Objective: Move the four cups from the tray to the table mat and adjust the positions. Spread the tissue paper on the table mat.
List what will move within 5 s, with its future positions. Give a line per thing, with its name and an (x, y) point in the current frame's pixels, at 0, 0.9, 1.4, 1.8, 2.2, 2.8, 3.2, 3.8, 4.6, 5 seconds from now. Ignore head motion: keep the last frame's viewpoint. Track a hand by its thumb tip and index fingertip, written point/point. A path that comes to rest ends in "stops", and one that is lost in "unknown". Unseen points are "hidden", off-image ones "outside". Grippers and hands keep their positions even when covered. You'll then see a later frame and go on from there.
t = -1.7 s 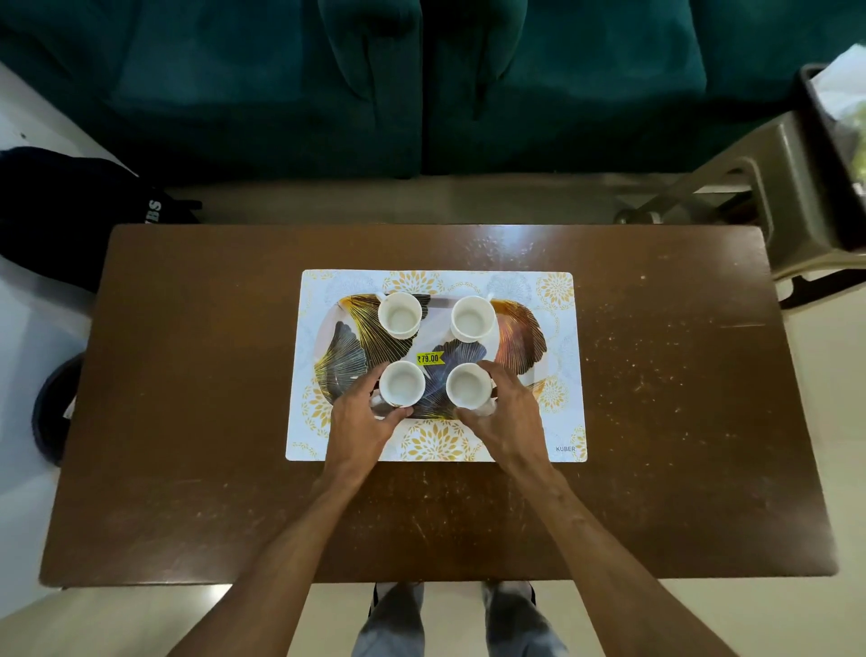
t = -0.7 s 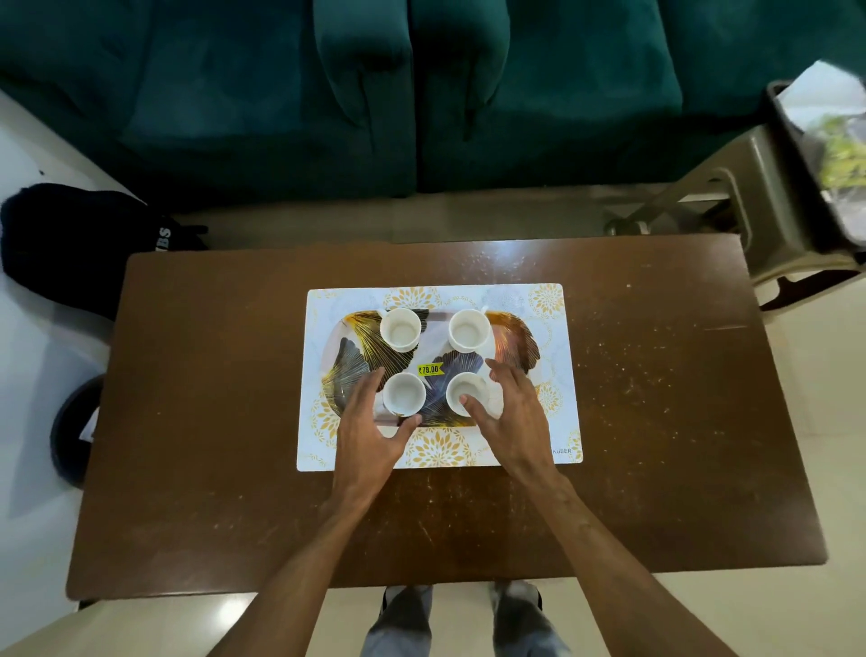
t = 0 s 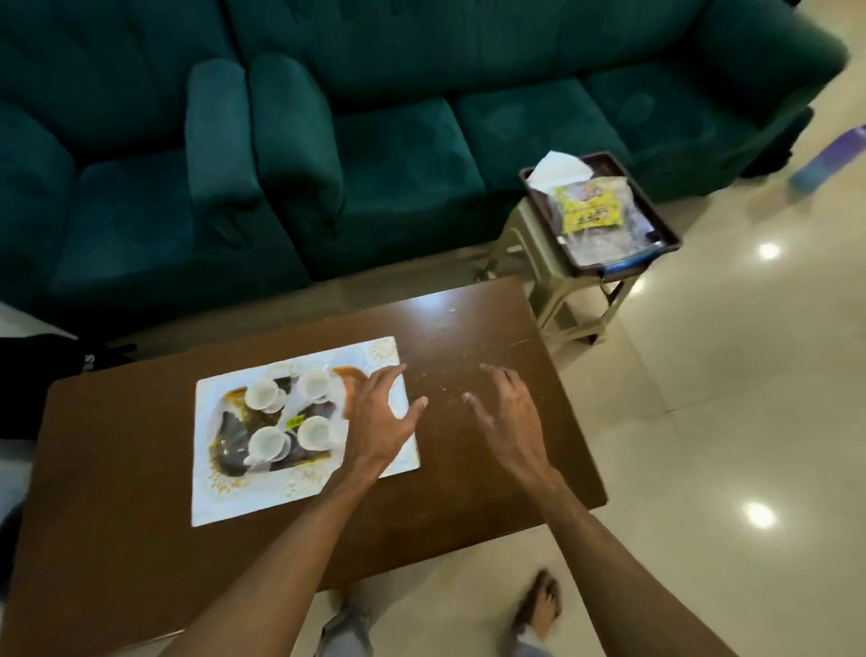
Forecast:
white folded tissue paper: (558, 171) (558, 171) (558, 171) (558, 171) (557, 173) (559, 179) (560, 181) (558, 188) (570, 154) (571, 208)
white folded tissue paper: hidden hidden hidden hidden hidden hidden hidden hidden (577, 144) (580, 200)
left hand: (428, 398)/(406, 367) (655, 229)/(629, 211) (613, 150)/(594, 140) (569, 161)/(555, 155) (551, 160)/(539, 149) (547, 164)/(544, 157) (555, 166)/(542, 168) (551, 183)/(539, 167) (575, 148)/(565, 146) (589, 199)/(572, 206)
right hand: (465, 393)/(483, 364) (703, 225)/(704, 208) (646, 138)/(643, 135) (587, 152)/(584, 145) (563, 156)/(563, 146) (573, 164)/(568, 157) (576, 177)/(574, 170) (579, 179)/(574, 174) (593, 147)/(594, 137) (602, 199)/(592, 189)

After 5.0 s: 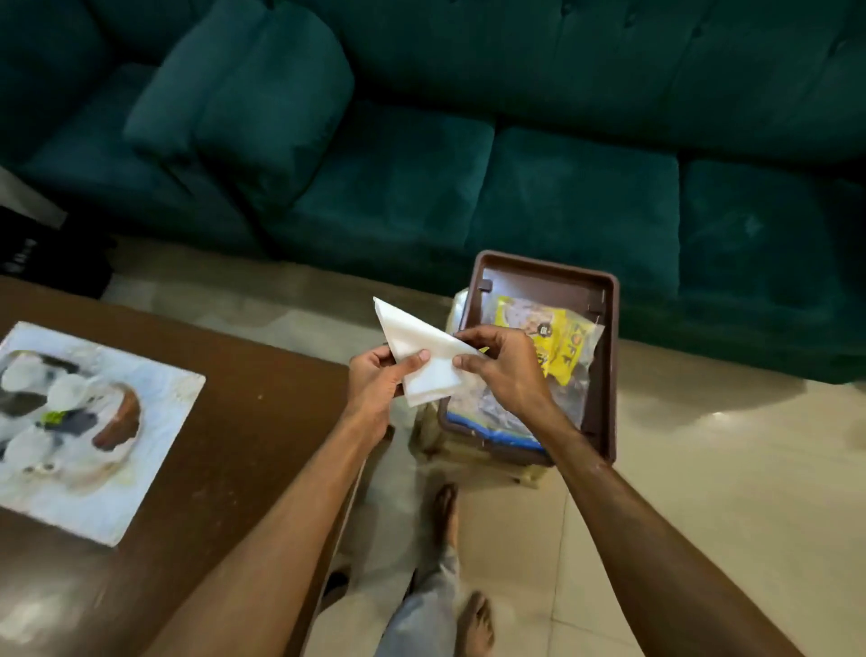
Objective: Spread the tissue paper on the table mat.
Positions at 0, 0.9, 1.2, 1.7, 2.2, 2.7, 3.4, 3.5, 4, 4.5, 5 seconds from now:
white folded tissue paper: (425, 352) outside outside (40, 468) (42, 468) (52, 460) (81, 461) (83, 468) (78, 469) (84, 463) (82, 474)
white folded tissue paper: (425, 352) outside outside (16, 470) (16, 468) (24, 460) (48, 462) (55, 471) (49, 473) (55, 467) (50, 472)
left hand: (430, 360)/(420, 352) outside outside (7, 476)/(21, 469) outside/(36, 445) (18, 451)/(35, 447) (45, 463)/(52, 441) (46, 466)/(63, 442) (34, 461)/(47, 449) (22, 493)/(43, 464) (21, 473)/(25, 460)
right hand: (457, 367)/(454, 344) outside outside (36, 472)/(39, 457) (41, 464)/(36, 456) (35, 457)/(42, 436) (76, 455)/(74, 444) (78, 455)/(79, 445) (68, 472)/(90, 461) (65, 483)/(94, 457) (66, 504)/(93, 474)

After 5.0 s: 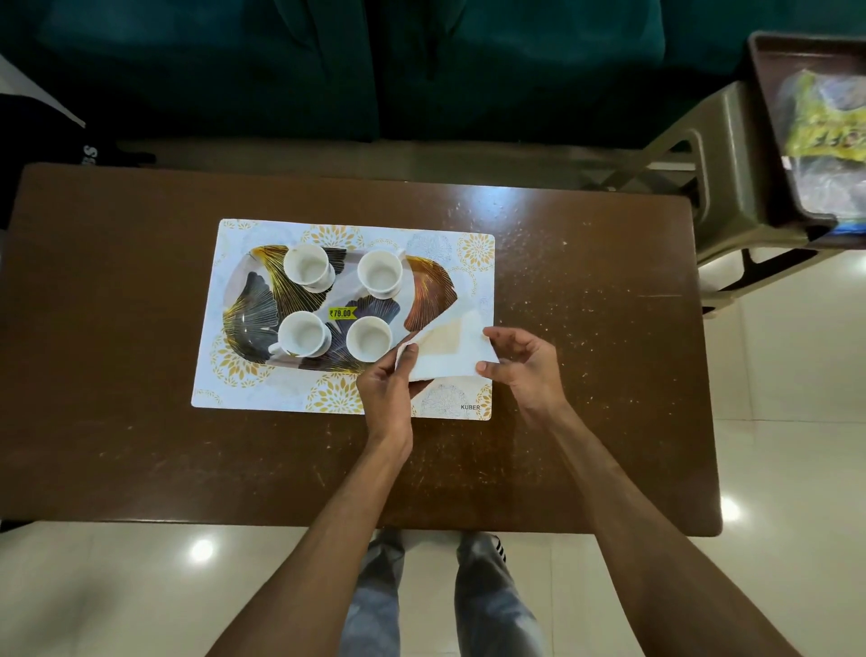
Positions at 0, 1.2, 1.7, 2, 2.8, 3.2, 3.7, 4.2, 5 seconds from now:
white folded tissue paper: (456, 345) (490, 323) (487, 324) (472, 324) (470, 316) stops
white folded tissue paper: (442, 344) (409, 366) (409, 380) (411, 376) (410, 372) (411, 371) (413, 374) (415, 369) (366, 396)
left hand: (415, 351)/(413, 337) (412, 388)/(401, 371) (391, 407)/(382, 386) (393, 406)/(385, 385) (398, 397)/(385, 378) (404, 398)/(390, 378) (406, 401)/(391, 381) (405, 396)/(403, 368) (326, 386)/(341, 373)
right hand: (477, 371)/(483, 338) (494, 341)/(493, 332) (465, 366)/(464, 340) (478, 364)/(476, 334) (476, 363)/(466, 324) (483, 360)/(465, 324) (481, 362)/(460, 332) (451, 326)/(444, 332) (371, 377)/(366, 356)

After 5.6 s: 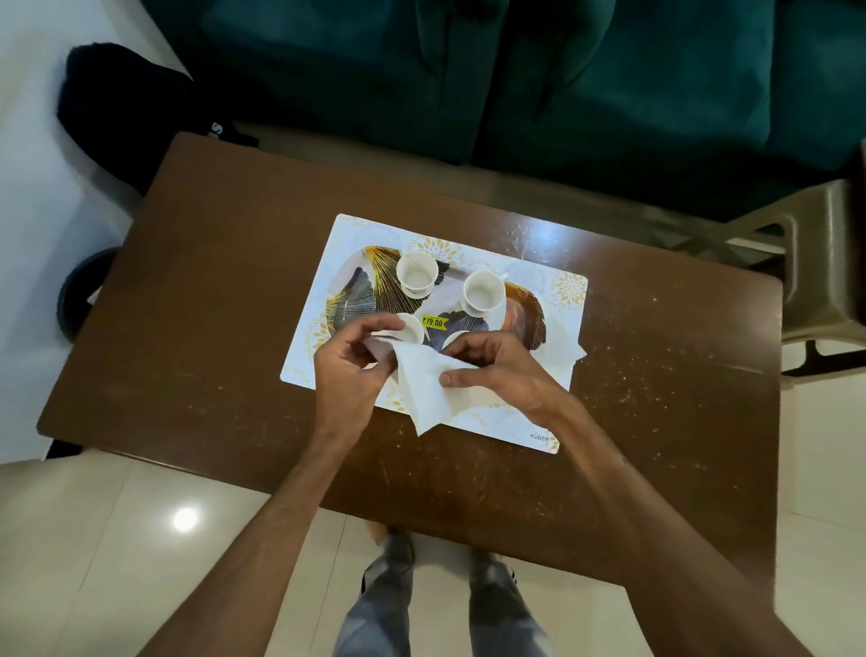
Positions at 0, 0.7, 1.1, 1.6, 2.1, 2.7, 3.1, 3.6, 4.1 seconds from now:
white folded tissue paper: (432, 382) (478, 341) (444, 319) (389, 300) (353, 272) (329, 259) (299, 294) (306, 297) (314, 278)
left hand: (398, 356)/(395, 323) (465, 326)/(470, 308) (424, 298)/(418, 273) (376, 300)/(376, 292) (323, 260)/(349, 262) (306, 258)/(314, 261) (299, 279)/(293, 266) (303, 284)/(300, 267) (315, 273)/(308, 249)
right hand: (443, 383)/(441, 366) (483, 343)/(492, 302) (444, 318)/(486, 264) (420, 312)/(416, 273) (354, 317)/(353, 276) (334, 285)/(357, 269) (301, 324)/(313, 322) (308, 335)/(324, 324) (320, 324)/(327, 318)

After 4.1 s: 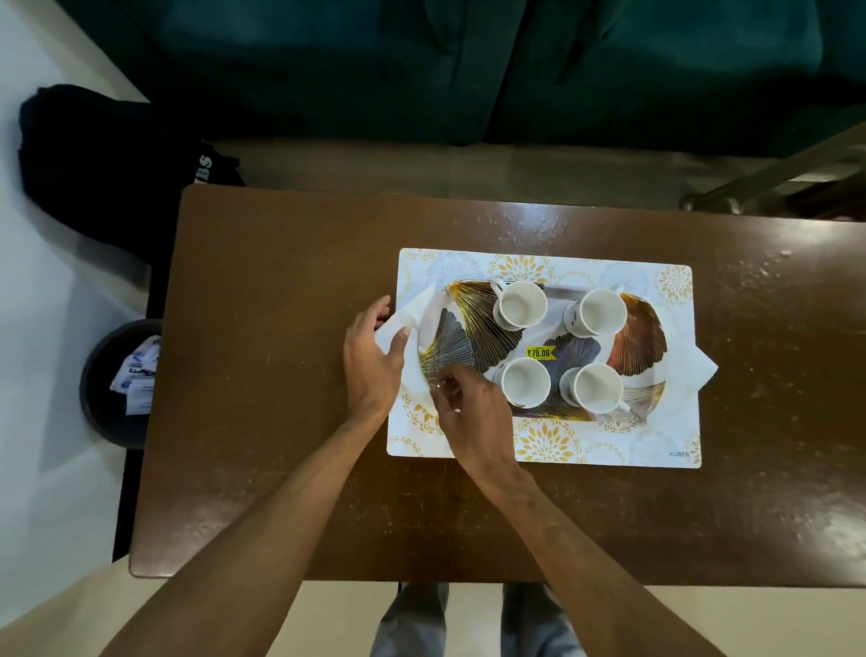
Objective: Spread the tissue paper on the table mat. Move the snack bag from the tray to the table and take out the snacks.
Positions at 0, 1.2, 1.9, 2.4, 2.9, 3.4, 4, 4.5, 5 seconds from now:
left hand: (406, 330)/(390, 302) (430, 378)/(412, 313) (438, 380)/(425, 332) (546, 404)/(551, 345) outside outside outside outside outside
right hand: (431, 390)/(439, 382) (442, 391)/(443, 375) (520, 384)/(519, 365) (628, 413)/(643, 379) outside outside outside outside outside

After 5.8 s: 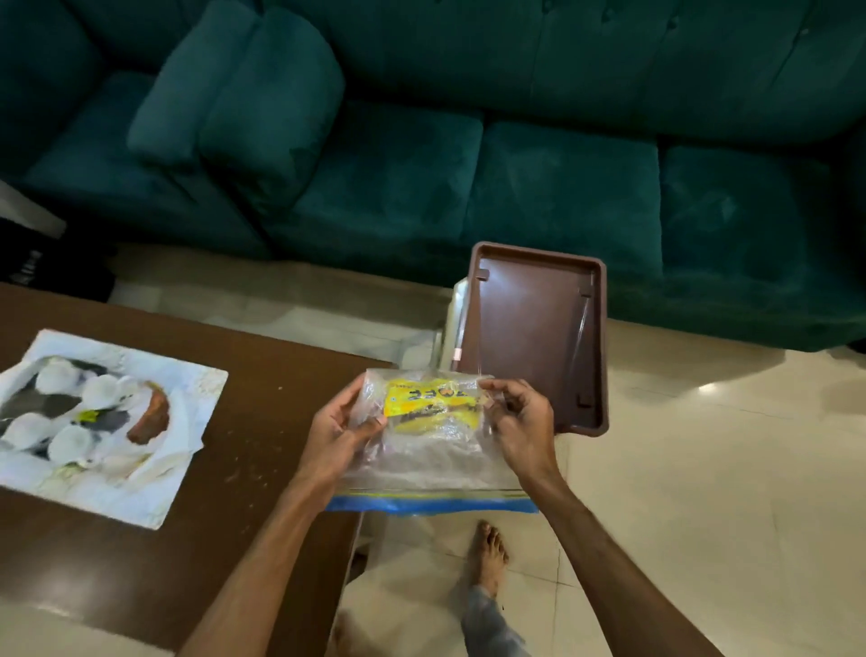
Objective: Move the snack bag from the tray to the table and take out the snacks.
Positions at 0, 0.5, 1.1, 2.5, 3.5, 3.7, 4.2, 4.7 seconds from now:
clear zip bag with yellow snack packets: (432, 438) (155, 558) (19, 574) outside outside outside stops
left hand: (384, 424)/(366, 377) (96, 563)/(77, 504) outside outside outside outside outside outside
right hand: (490, 403)/(479, 387) (220, 517)/(199, 495) (56, 539)/(74, 510) outside outside outside outside outside

